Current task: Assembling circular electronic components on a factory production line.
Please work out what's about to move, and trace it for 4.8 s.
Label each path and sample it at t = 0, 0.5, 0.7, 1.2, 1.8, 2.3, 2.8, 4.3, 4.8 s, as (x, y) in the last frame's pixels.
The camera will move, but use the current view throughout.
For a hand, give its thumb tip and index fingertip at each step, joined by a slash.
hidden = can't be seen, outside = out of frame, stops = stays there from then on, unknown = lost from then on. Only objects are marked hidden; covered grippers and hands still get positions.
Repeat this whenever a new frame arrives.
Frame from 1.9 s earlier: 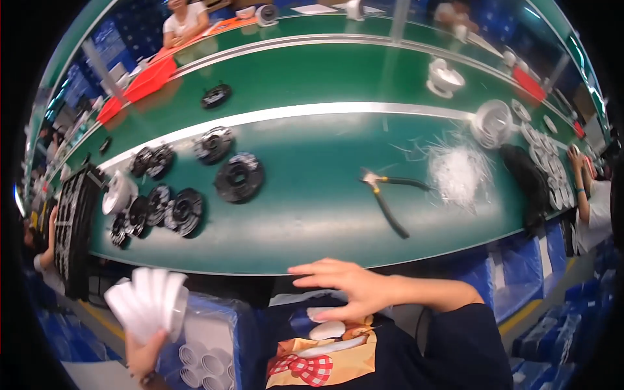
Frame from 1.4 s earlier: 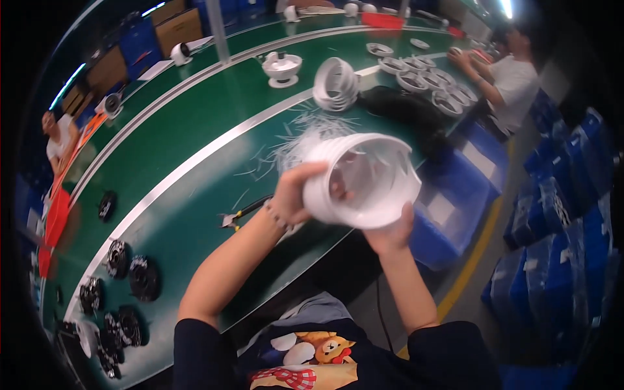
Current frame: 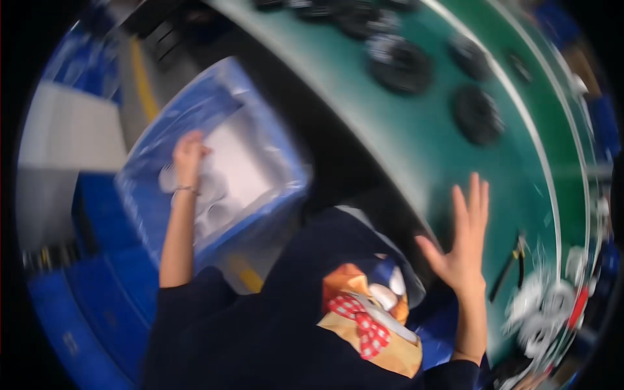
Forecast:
stack of white plastic rings: hidden hidden hidden hidden (514, 342) (516, 347) (529, 349) stops
stack of white plastic rings: hidden hidden hidden hidden hidden hidden hidden (247, 79) (580, 227)
right hand: (432, 233)/(461, 186) (441, 234)/(453, 176) (436, 240)/(453, 180) (408, 231)/(439, 191) (486, 378)/(508, 348) (503, 370)/(495, 370) (496, 313)/(529, 315) (455, 239)/(466, 228) (581, 273)/(583, 268)

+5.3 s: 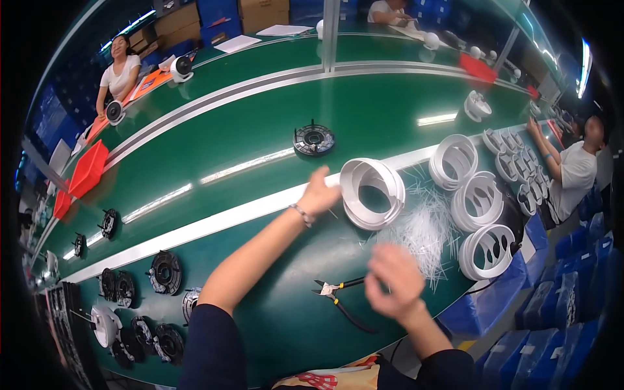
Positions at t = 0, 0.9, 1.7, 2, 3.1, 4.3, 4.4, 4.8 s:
white plastic ring housing: hidden (352, 177) (275, 260) (264, 259) (214, 307) (222, 321) (224, 322) (249, 268)
black disc with blue circuit board: (314, 139) (255, 148) (216, 282) (215, 278) (219, 304) (226, 315) (227, 315) (251, 263)
left hand: (337, 183)/(328, 164) (232, 147)/(232, 134) (196, 299)/(181, 284) (198, 297)/(181, 280) (177, 291)/(207, 276) (183, 300)/(215, 287) (186, 307)/(217, 291) (206, 253)/(238, 242)
right hand: (373, 272)/(376, 260) (368, 169)/(351, 164) (284, 300)/(267, 278) (271, 291)/(264, 231) (233, 341)/(201, 267) (247, 345)/(204, 289) (247, 346)/(208, 290) (275, 330)/(281, 257)

